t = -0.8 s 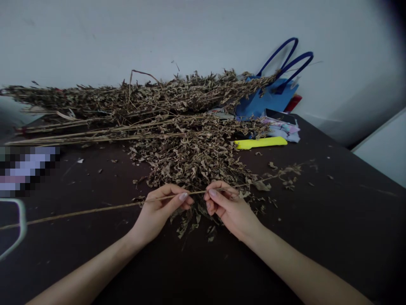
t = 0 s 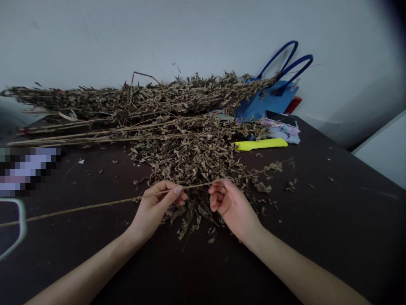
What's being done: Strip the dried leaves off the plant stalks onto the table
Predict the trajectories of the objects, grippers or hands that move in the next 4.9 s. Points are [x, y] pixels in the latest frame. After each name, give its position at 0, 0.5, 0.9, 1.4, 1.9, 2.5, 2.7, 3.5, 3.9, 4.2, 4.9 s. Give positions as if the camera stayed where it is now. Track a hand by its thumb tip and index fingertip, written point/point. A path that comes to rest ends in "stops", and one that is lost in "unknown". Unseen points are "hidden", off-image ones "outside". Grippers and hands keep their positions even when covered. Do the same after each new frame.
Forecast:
long thin dried plant stalk: [174, 190] [180, 185] [181, 185] [180, 184] [181, 186] [179, 183] [178, 182] [179, 183] [173, 187] [171, 179] [167, 180]
left hand: [181, 189]/[182, 194] [177, 186]/[180, 191] [176, 186]/[179, 191] [176, 184]/[178, 189] [177, 186]/[180, 192] [175, 183]/[177, 190] [174, 183]/[176, 190] [173, 182]/[175, 191] [181, 189]/[183, 187] [170, 177]/[170, 178] [174, 182]/[173, 177]
right hand: [225, 181]/[216, 184] [220, 185]/[216, 186] [215, 188]/[212, 188] [227, 180]/[210, 182] [215, 190]/[207, 188] [212, 193]/[204, 188] [214, 191]/[203, 187] [224, 186]/[215, 182] [214, 199]/[204, 191] [235, 182]/[228, 176] [221, 189]/[216, 188]

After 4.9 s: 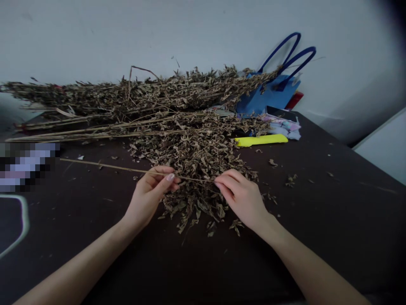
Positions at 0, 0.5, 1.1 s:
long thin dried plant stalk: [166, 175] [165, 178] [166, 186]
left hand: [173, 177]/[173, 172] [178, 179]/[178, 180] [187, 189]/[188, 191]
right hand: [221, 184]/[215, 183] [220, 189]/[212, 185] [211, 197]/[204, 191]

